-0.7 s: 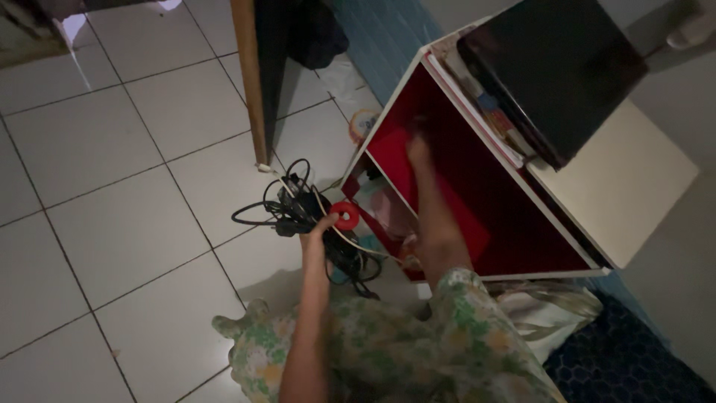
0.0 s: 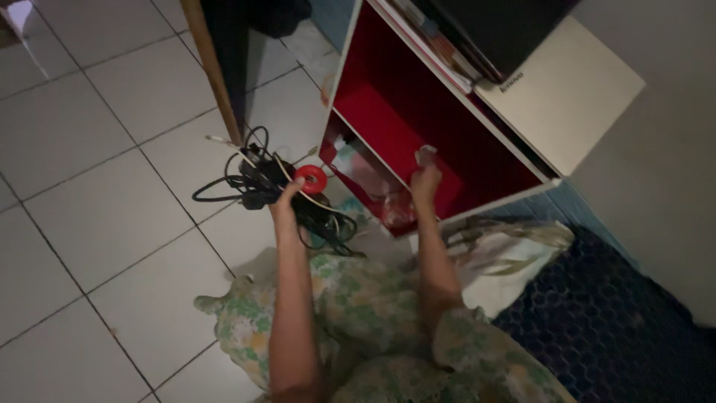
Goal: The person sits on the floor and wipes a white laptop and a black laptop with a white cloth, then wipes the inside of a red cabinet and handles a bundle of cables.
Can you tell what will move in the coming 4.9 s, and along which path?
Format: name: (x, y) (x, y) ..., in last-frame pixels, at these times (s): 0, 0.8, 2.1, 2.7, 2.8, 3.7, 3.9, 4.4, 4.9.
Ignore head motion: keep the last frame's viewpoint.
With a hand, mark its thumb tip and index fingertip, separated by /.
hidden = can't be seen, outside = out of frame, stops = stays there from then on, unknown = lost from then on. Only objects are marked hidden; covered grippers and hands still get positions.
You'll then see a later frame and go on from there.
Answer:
small white cloth: (425, 156) (427, 185) (369, 69) (353, 77) (342, 81) (365, 78) (351, 70) hidden hidden
right hand: (417, 164)/(415, 148) (402, 203)/(418, 188) (367, 68)/(374, 58) (350, 74)/(357, 69) (338, 83)/(344, 76) (362, 64)/(368, 59) (346, 83)/(343, 72) (303, 165)/(302, 151) (338, 161)/(314, 166)

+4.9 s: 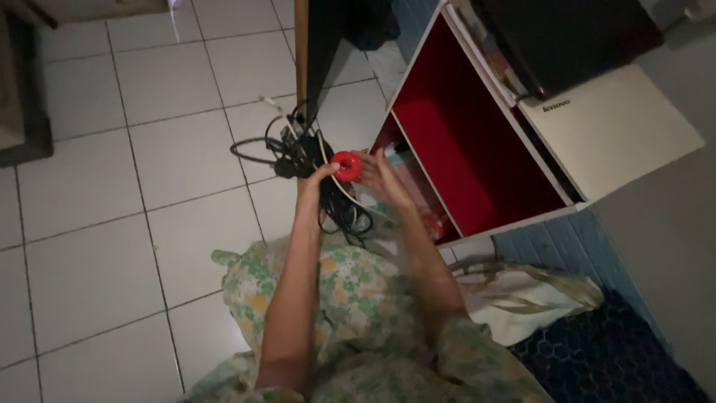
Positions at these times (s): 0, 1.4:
bundle of cables with red ring: (311, 166) (335, 163)
left hand: (336, 167)/(328, 156) (360, 187)/(356, 166)
right hand: (379, 155)/(356, 155) (367, 181)/(362, 169)

